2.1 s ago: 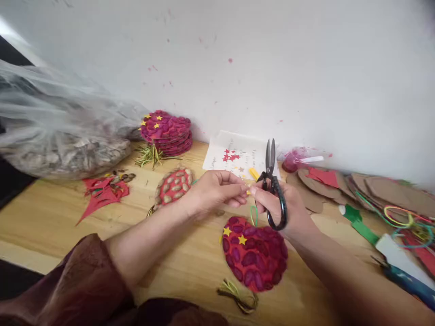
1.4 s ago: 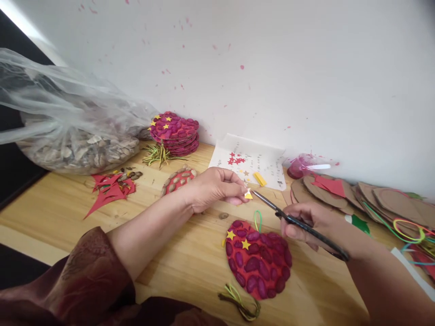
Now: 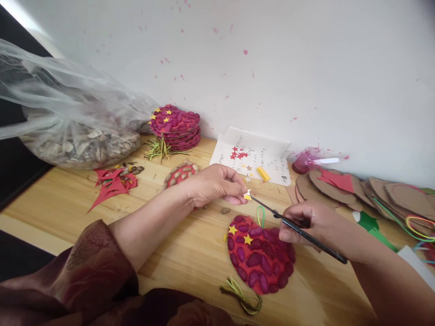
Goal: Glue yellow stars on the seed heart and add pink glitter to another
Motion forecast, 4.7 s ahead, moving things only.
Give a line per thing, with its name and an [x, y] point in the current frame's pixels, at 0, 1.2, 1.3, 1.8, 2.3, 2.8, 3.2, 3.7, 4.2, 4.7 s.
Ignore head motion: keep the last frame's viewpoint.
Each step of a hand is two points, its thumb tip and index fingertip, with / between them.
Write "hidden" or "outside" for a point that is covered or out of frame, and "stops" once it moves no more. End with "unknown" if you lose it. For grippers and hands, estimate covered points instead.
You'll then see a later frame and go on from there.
black scissors: [294, 225] [291, 226] [291, 227] [289, 226] [285, 219] [293, 201] [292, 201] [305, 222] [300, 228] [295, 229]
yellow star cutout: [247, 197] [246, 198] [246, 198] [245, 198] [245, 188] [252, 186] [260, 197] [252, 192] [250, 197] [249, 199]
small shiny star template: [248, 193] [247, 194] [247, 194] [245, 195] [246, 186] [253, 185] [260, 196] [252, 191] [250, 196] [249, 198]
left hand: [255, 194]/[247, 192] [251, 197]/[246, 194] [248, 195]/[246, 194] [247, 195]/[246, 194] [247, 187]/[241, 187] [256, 185]/[249, 187] [264, 199]/[255, 198] [259, 193]/[249, 191] [258, 199]/[248, 196] [256, 201]/[246, 196]
right hand: [274, 238]/[293, 240] [273, 238]/[299, 240] [271, 238]/[302, 237] [269, 233]/[304, 233] [267, 225]/[297, 224] [269, 210]/[279, 212] [266, 213]/[271, 211] [286, 231]/[307, 232] [281, 240]/[303, 239] [278, 241]/[304, 238]

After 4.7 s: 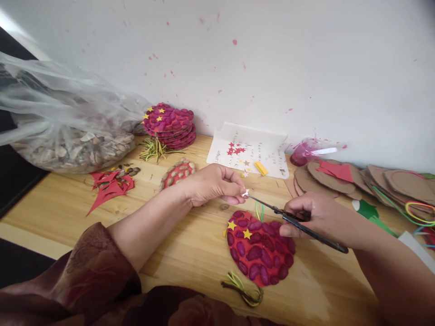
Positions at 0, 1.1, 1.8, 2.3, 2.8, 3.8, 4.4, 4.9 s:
black scissors: [294, 221] [292, 223] [292, 222] [292, 221] [300, 195] [296, 191] [290, 193] [292, 190]
yellow star cutout: [246, 194] [244, 196] [245, 194] [246, 192] [253, 175] [271, 193] [266, 194] [264, 192]
left hand: [253, 195]/[243, 191] [249, 197]/[242, 193] [250, 195]/[243, 192] [251, 194]/[243, 191] [252, 176]/[246, 181] [270, 199]/[265, 194] [273, 199]/[261, 198] [271, 196]/[257, 196]
right hand: [278, 234]/[303, 229] [273, 234]/[304, 229] [275, 234]/[301, 232] [274, 234]/[298, 233] [281, 205]/[282, 217] [268, 201]/[275, 204] [265, 204]/[272, 207] [266, 202]/[270, 203]

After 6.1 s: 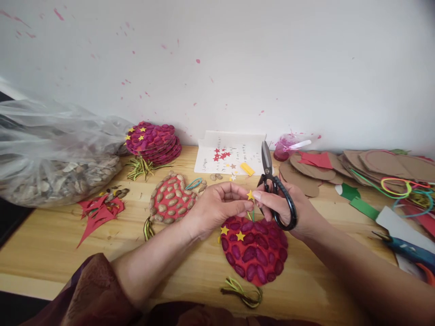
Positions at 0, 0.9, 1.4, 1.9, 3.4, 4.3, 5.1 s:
black scissors: [275, 185] [283, 176] [284, 173] hidden [272, 188] [272, 189] [269, 209]
yellow star cutout: [250, 195] [259, 181] [263, 178] hidden [249, 196] [246, 194] [224, 178]
small shiny star template: hidden [238, 183] [231, 167] hidden hidden hidden hidden
left hand: [260, 206]/[249, 200] [243, 190]/[233, 190] [224, 170]/[227, 171] [229, 158]/[232, 159] [250, 200]/[242, 201] [247, 197]/[241, 197] [228, 179]/[221, 180]
right hand: [250, 193]/[257, 199] [259, 180]/[267, 189] [263, 176]/[269, 181] unknown

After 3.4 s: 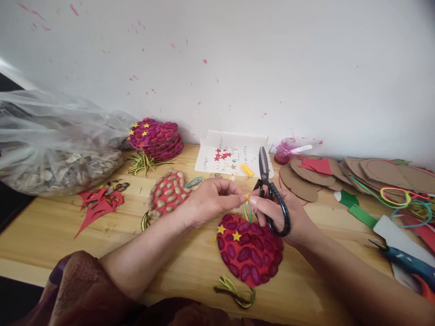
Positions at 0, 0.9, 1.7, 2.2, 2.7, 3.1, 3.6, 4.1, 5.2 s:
black scissors: [270, 190] [270, 190] [266, 211] [272, 214] [273, 217] stops
yellow star cutout: [247, 197] [245, 194] [224, 177] [224, 184] [225, 190] stops
left hand: [248, 200]/[240, 201] [245, 198]/[240, 197] [228, 178]/[220, 179] [227, 186]/[223, 186] [228, 192]/[224, 190] stops
right hand: [244, 201]/[251, 205] [245, 198]/[256, 208] [252, 219]/[268, 226] [252, 223]/[269, 227] [254, 231]/[271, 230] [256, 233]/[273, 231] [254, 231]/[272, 230] [255, 230]/[278, 228] [254, 228]/[284, 219]

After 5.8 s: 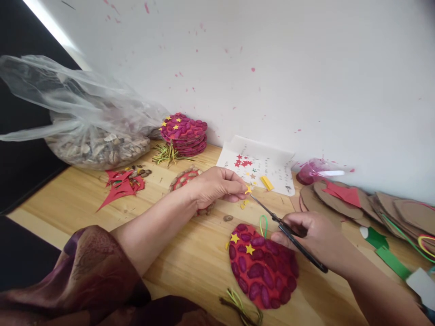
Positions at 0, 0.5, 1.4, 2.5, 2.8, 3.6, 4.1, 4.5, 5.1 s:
black scissors: [287, 231] [290, 209] [290, 211] [293, 211] [286, 225] [276, 227] stops
yellow star cutout: [249, 189] [268, 209] [267, 221] [266, 194] [256, 179] [253, 178] stops
left hand: [251, 191]/[244, 190] [272, 211]/[261, 209] [267, 220]/[262, 221] [272, 194]/[258, 198] [261, 178]/[249, 185] stops
right hand: [271, 238]/[299, 242] [265, 220]/[269, 220] [266, 224]/[273, 225] [271, 214]/[282, 231] [267, 221]/[277, 237] [257, 231]/[279, 242] stops

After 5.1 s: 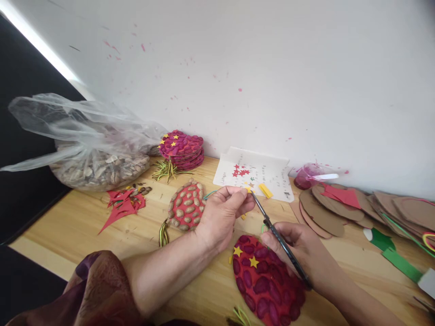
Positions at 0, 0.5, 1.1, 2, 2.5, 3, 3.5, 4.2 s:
black scissors: [278, 236] [277, 235] [295, 216] [296, 216] [295, 218] [295, 217] [291, 219] [284, 236]
yellow star cutout: [248, 190] [248, 190] [267, 219] [271, 220] [276, 229] [272, 224] [269, 222] [251, 188]
left hand: [253, 189]/[245, 196] [252, 188]/[245, 195] [270, 219]/[260, 223] [276, 226]/[267, 224] [263, 233]/[278, 239] [270, 226]/[267, 226] [273, 226]/[263, 225] [257, 188]/[246, 194]
right hand: [257, 241]/[279, 250] [256, 240]/[278, 251] [271, 227]/[274, 229] [270, 228]/[277, 228] [274, 220]/[279, 241] [271, 228]/[279, 229] [268, 232]/[276, 233] [264, 242]/[283, 249]

